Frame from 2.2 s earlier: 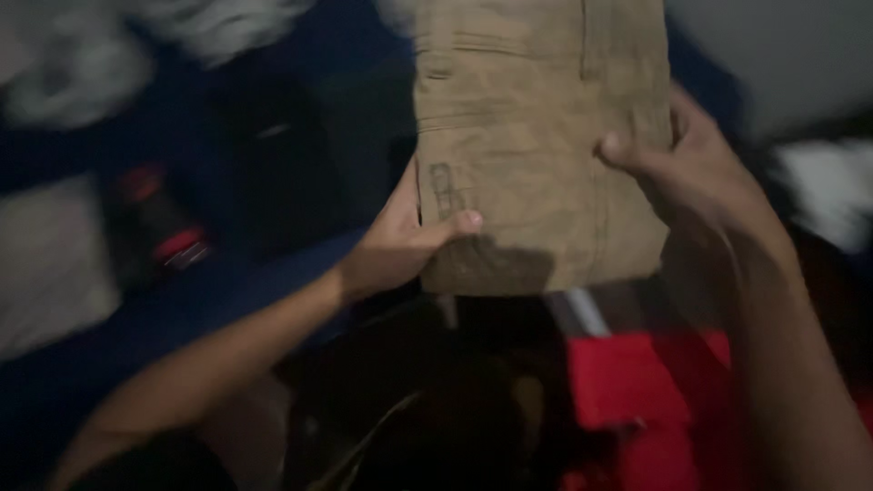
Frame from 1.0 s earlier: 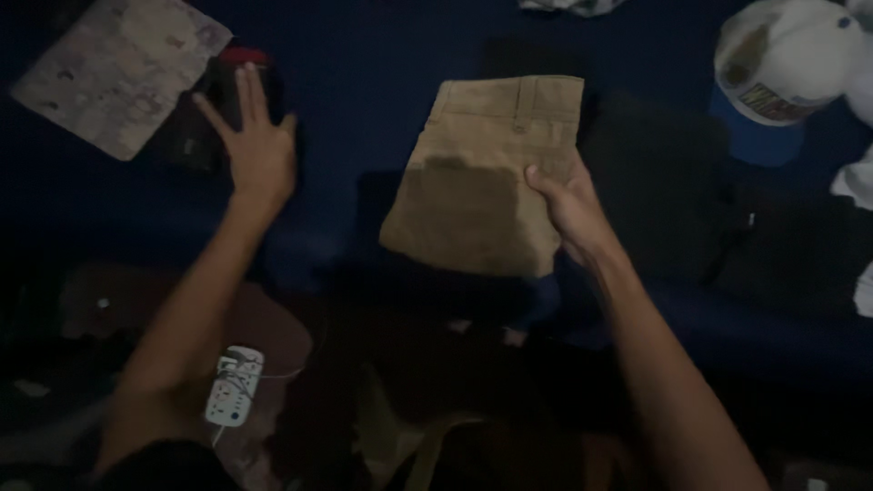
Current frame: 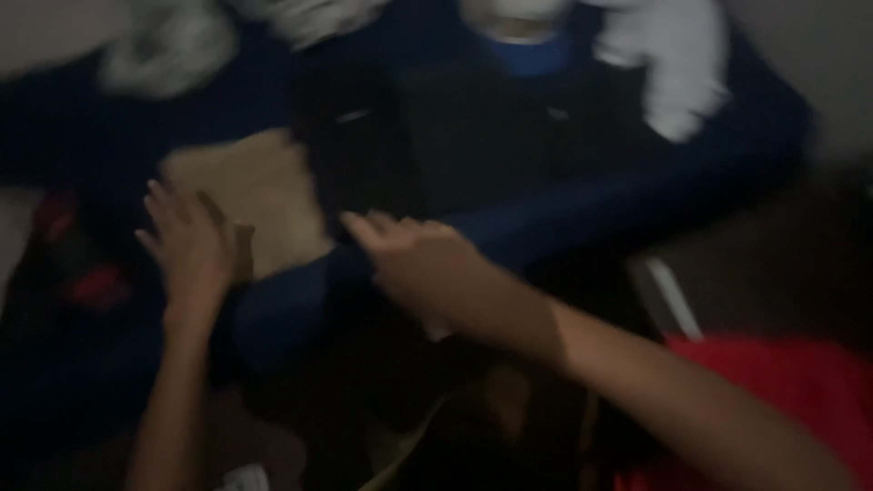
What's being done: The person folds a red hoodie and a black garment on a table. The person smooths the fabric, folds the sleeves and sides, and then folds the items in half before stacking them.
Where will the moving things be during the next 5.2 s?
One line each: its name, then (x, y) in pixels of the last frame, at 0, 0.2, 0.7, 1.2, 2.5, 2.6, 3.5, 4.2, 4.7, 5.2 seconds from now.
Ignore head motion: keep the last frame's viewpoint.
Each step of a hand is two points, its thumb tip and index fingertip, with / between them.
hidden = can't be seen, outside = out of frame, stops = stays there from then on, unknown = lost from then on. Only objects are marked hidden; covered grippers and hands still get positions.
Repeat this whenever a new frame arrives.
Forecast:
folded khaki shorts: (252, 202) (313, 248) hidden hidden hidden hidden hidden hidden hidden hidden
red short-sleeved hoodie: (764, 416) (764, 416) outside outside outside outside outside outside outside outside
left hand: (236, 221)/(171, 179) (472, 215)/(483, 203) outside outside (809, 401)/(839, 382) (847, 412)/(858, 397) outside outside outside outside
right hand: (379, 276)/(358, 216) (556, 322)/(559, 284) outside outside outside outside outside outside outside outside

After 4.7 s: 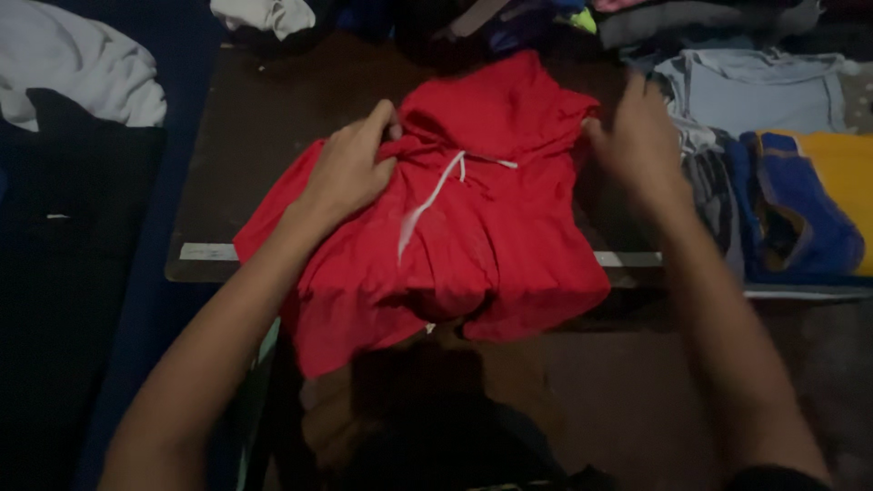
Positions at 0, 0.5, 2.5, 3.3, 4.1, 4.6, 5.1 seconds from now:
red short-sleeved hoodie: (443, 225) (444, 226) (467, 185) (429, 209) (447, 188) (472, 199) (464, 218)
left hand: (393, 158)/(392, 135) (384, 147)/(363, 131) (405, 57)/(407, 35) (171, 143)/(152, 131) (385, 133)/(379, 80) (305, 219)/(300, 222) (309, 336)/(295, 305)
right hand: (579, 125)/(629, 78) (611, 269)/(629, 262) (549, 165)/(557, 104) (420, 237)/(399, 166) (632, 125)/(645, 111) (669, 238)/(674, 241) (614, 349)/(624, 320)

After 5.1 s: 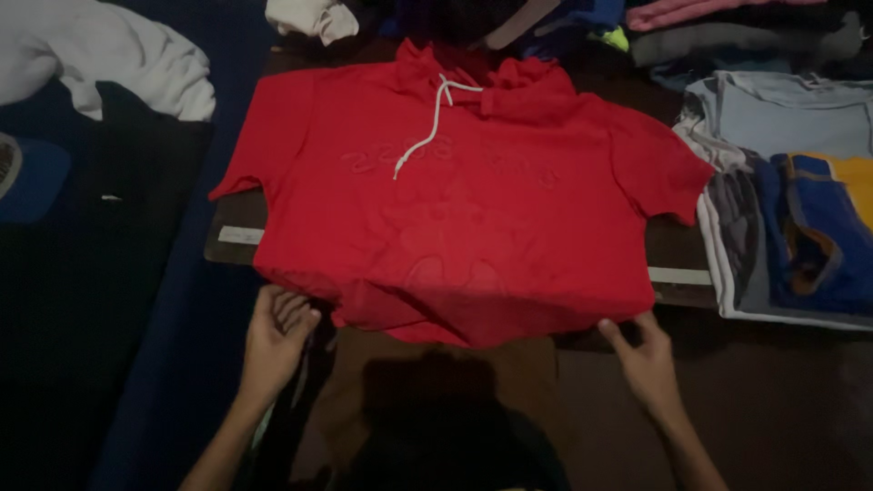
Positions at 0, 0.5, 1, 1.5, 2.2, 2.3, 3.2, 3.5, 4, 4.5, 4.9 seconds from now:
red short-sleeved hoodie: (457, 202) (446, 207) (445, 215) (448, 232) (417, 226) (417, 226) (438, 221) (425, 229) (434, 239) (442, 219) (437, 218)
left hand: (316, 311)/(305, 284) (253, 328)/(260, 331) (272, 348)/(277, 344) (269, 361)/(272, 358) (307, 293)/(278, 236) (303, 290)/(280, 236) (190, 168)/(204, 173) (160, 126)/(130, 102) (305, 174)/(301, 160) (182, 112)/(193, 93) (260, 126)/(266, 100)
right hand: (605, 323)/(616, 296) (630, 335)/(633, 325) (620, 363)/(616, 358) (605, 369)/(604, 367) (540, 271)/(548, 212) (539, 273)/(546, 214) (350, 158)/(340, 135) (359, 153)/(346, 131) (358, 168)/(342, 138) (363, 134)/(358, 119) (337, 103)/(348, 107)

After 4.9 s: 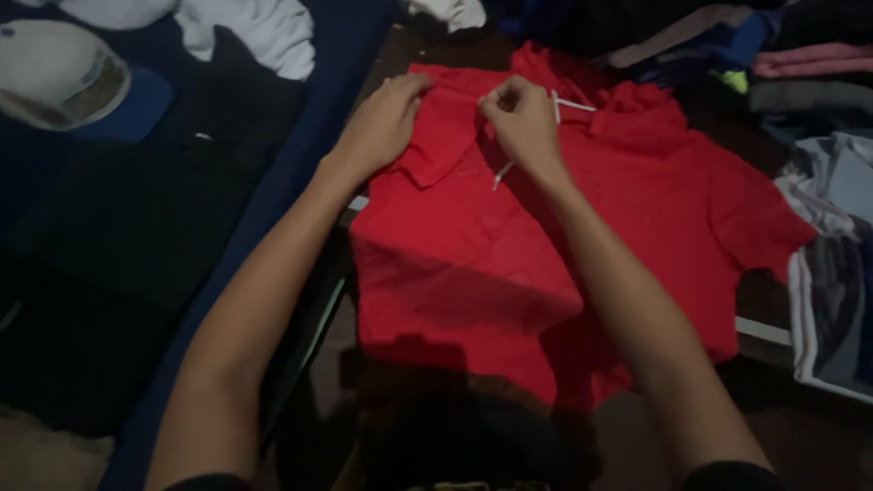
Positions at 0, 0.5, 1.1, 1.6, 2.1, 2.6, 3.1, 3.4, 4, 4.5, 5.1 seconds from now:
red short-sleeved hoodie: (546, 229) (556, 231) (552, 226) (552, 214) (544, 219) (546, 215) (546, 206) (532, 213) (575, 212) (554, 238) (559, 228)
left hand: (419, 103)/(429, 82) (424, 86)/(436, 66) (424, 72)/(437, 62) (419, 103)/(430, 104) (420, 91)/(429, 75) (391, 172)/(393, 160) (390, 177)/(385, 172) (402, 124)/(413, 116) (502, 184)/(509, 136) (809, 201)/(812, 193) (795, 197)/(832, 177)
right hand: (487, 100)/(494, 106) (489, 116)/(489, 101) (498, 114)/(497, 96) (415, 181)/(424, 165) (432, 188)/(431, 179) (440, 77)/(445, 80) (424, 62)/(440, 61) (459, 87)/(475, 76) (807, 249)/(826, 231) (861, 233)/outside (828, 210)/(856, 169)

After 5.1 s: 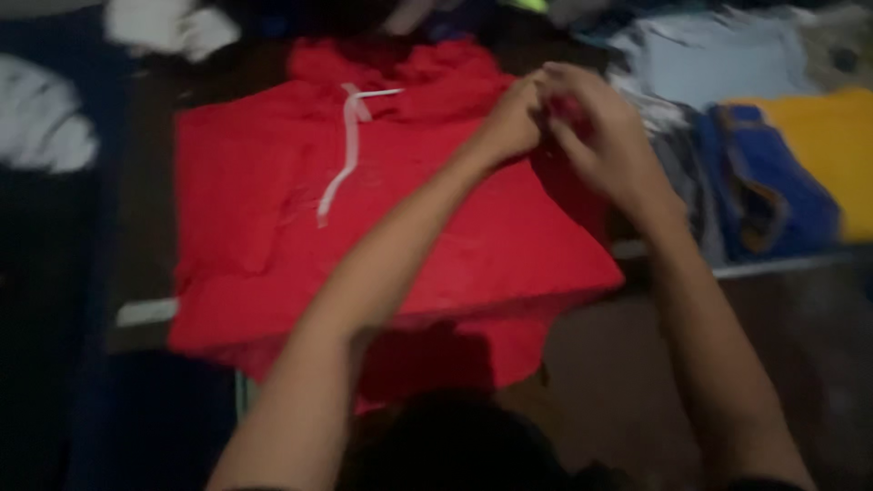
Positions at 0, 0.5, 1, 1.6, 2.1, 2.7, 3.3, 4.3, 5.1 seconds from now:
red short-sleeved hoodie: (389, 218) (403, 211) (391, 206) (385, 211) (386, 209) (384, 205) (378, 218) (375, 218) (380, 195)
left hand: (556, 108)/(572, 81) (597, 98)/(593, 32) (590, 105)/(584, 46) (558, 73)/(551, 71) (554, 57)/(554, 41) (572, 24)/(566, 18) (530, 83)/(528, 69) (492, 78)/(505, 76) (596, 117)/(579, 46)
right hand: (562, 127)/(561, 88) (602, 164)/(608, 150) (586, 183)/(587, 172) (585, 179)/(590, 170) (593, 176)/(591, 161) (593, 174)/(600, 168) (600, 178)/(603, 174) (541, 189)/(539, 177) (616, 220)/(602, 188)

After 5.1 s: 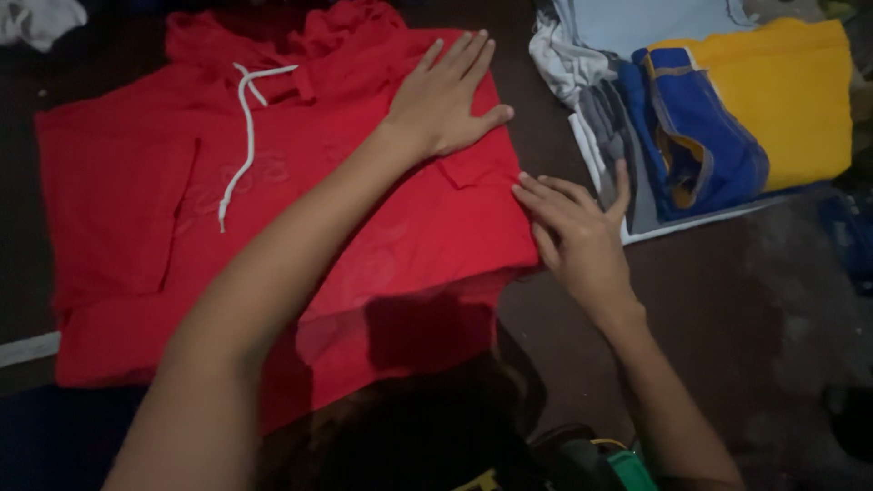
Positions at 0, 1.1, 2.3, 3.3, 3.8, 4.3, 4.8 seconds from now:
red short-sleeved hoodie: (286, 211) (285, 249) (303, 257) (289, 240) (296, 226) (292, 220) (306, 231)
left hand: (507, 114)/(485, 41) (457, 52)/(468, 30) outside (11, 66)/(39, 58) (88, 146)/(95, 137) (1, 136)/(33, 109) (74, 190)/(61, 182)
right hand: (532, 219)/(514, 188) (455, 213)/(454, 195) (412, 176)/(428, 156) (480, 214)/(477, 204) (491, 207)/(487, 202) (462, 211)/(471, 204) (414, 163)/(404, 118)

